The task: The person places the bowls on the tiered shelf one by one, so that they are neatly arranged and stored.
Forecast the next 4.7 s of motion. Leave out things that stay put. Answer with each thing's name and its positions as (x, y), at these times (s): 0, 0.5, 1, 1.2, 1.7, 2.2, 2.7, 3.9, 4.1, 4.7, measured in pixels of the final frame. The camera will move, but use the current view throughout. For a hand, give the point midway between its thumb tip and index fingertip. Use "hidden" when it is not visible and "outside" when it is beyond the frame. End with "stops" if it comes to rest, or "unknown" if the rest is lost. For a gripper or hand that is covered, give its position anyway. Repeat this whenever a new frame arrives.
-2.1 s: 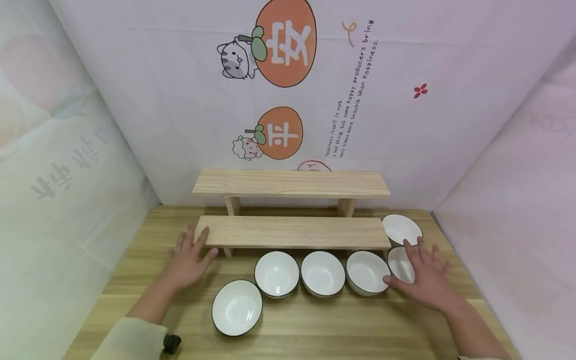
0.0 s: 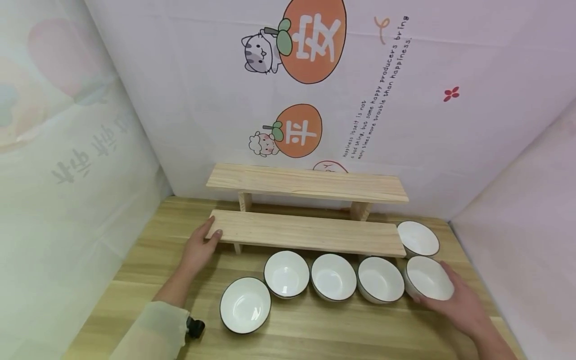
white bowl with dark rim: (428, 280) (430, 278) (428, 269) (425, 264) (410, 252) (394, 242) (379, 231) (339, 206) (331, 201) (319, 189)
right hand: (438, 279) (440, 273) (437, 264) (434, 260) (417, 248) (399, 238) (385, 227) (345, 202) (337, 196) (323, 186)

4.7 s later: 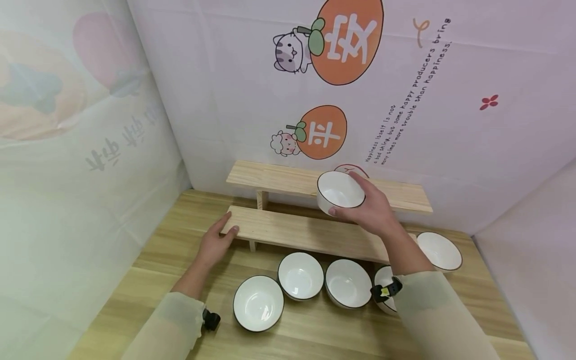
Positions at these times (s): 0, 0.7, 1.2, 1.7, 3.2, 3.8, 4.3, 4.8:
white bowl with dark rim: (341, 193) (324, 184) (311, 179) (297, 175) (283, 168) stops
right hand: (346, 190) (329, 180) (316, 176) (303, 172) (289, 163) (302, 169) (319, 176) (329, 183)

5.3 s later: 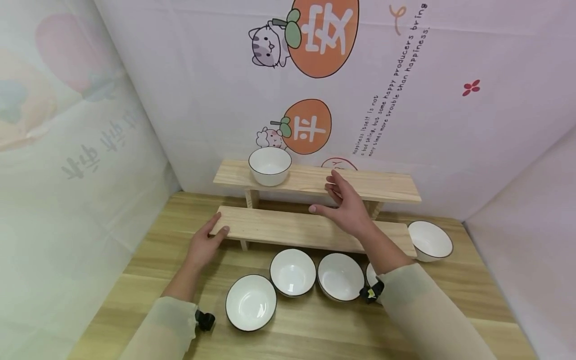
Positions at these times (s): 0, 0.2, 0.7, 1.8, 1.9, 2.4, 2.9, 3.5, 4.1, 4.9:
white bowl with dark rim: (374, 277) (374, 277) (374, 277) (374, 277) (374, 277) (374, 277) (374, 277) (374, 277) (396, 288) (395, 287)
right hand: (327, 188) (329, 191) (338, 199) (359, 220) (362, 222) (371, 235) (383, 251) (394, 267) (399, 280) (400, 281)

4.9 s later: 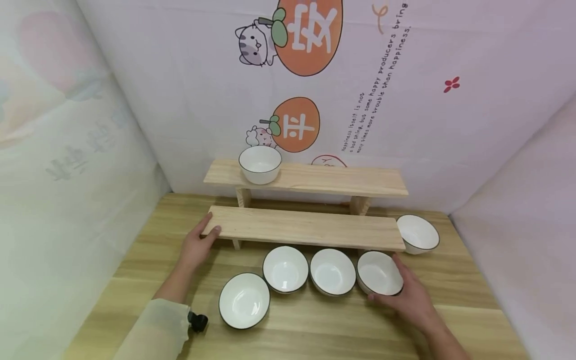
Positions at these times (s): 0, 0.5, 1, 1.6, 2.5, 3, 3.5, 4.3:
white bowl with dark rim: (380, 275) (385, 276) (383, 273) (376, 260) (354, 231) (342, 211) (336, 197) (322, 182)
right hand: (389, 274) (393, 274) (392, 270) (387, 258) (364, 229) (353, 208) (346, 193) (332, 178)

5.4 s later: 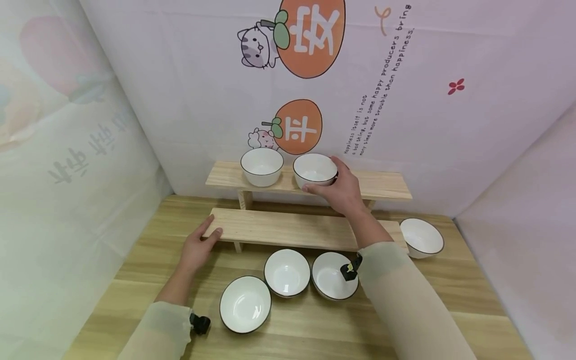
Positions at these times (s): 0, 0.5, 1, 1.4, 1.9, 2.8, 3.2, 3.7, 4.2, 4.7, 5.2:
right hand: (322, 171) (319, 171) (320, 172) (327, 172) (347, 174) (388, 181) (404, 185) (421, 193) (429, 206) (430, 223) (430, 233)

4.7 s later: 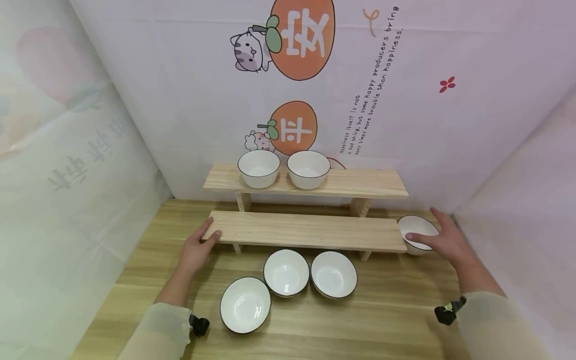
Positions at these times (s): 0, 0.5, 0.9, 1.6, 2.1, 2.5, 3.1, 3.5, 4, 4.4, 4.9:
white bowl with dark rim: (418, 235) (417, 233) (418, 234) (422, 237) (435, 232) (437, 226) (433, 214) (425, 205) (407, 196) (393, 189) (380, 182)
right hand: (427, 220) (427, 231) (428, 234) (429, 236) (447, 231) (449, 224) (447, 212) (437, 202) (421, 193) (406, 186) (392, 179)

